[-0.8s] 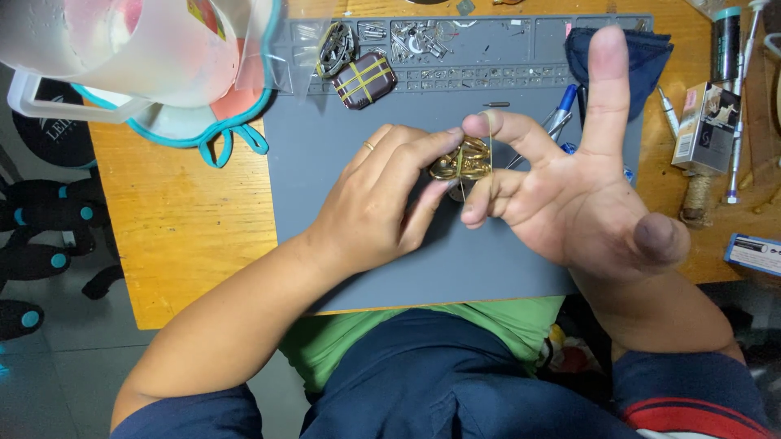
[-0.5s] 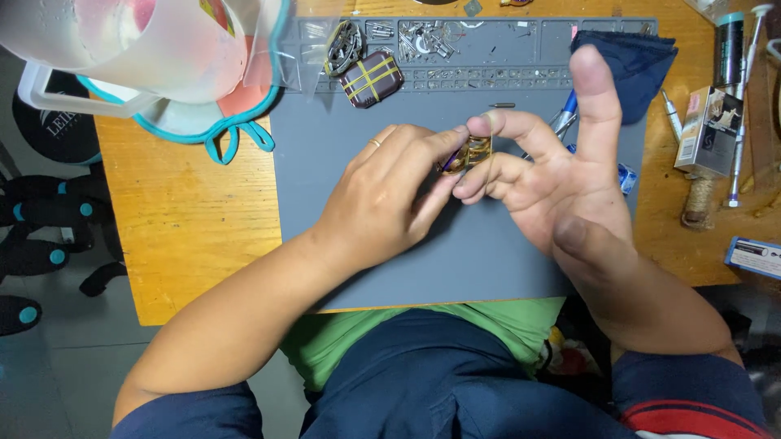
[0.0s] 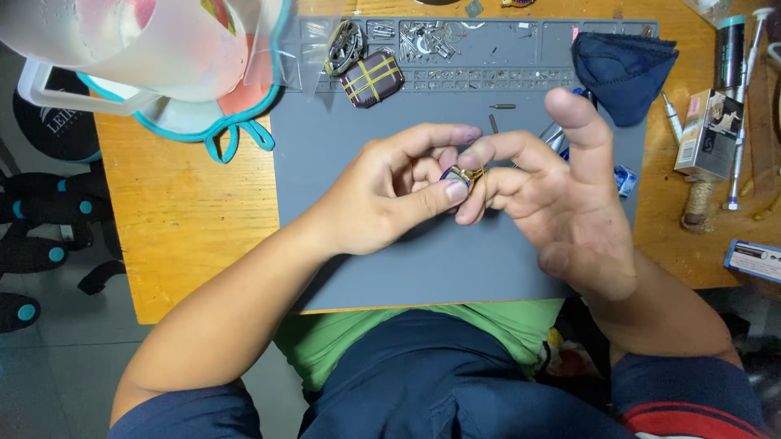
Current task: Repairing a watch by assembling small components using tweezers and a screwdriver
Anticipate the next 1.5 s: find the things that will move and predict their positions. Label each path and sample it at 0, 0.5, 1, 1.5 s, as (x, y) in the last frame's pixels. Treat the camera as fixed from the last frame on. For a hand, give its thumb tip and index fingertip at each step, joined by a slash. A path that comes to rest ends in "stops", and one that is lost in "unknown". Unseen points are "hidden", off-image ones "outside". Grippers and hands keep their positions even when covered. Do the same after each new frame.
gold and purple watch: (461, 178) (455, 167) (451, 163) (455, 184)
thin yellow rubber band: (476, 176) (472, 169) (475, 171) (489, 189)
left hand: (459, 190)/(476, 138) (457, 180)/(478, 144) (454, 177)/(467, 136) (453, 190)/(478, 155)
right hand: (559, 250)/(562, 97) (562, 235)/(547, 146) (517, 204)/(536, 144) (516, 210)/(535, 170)

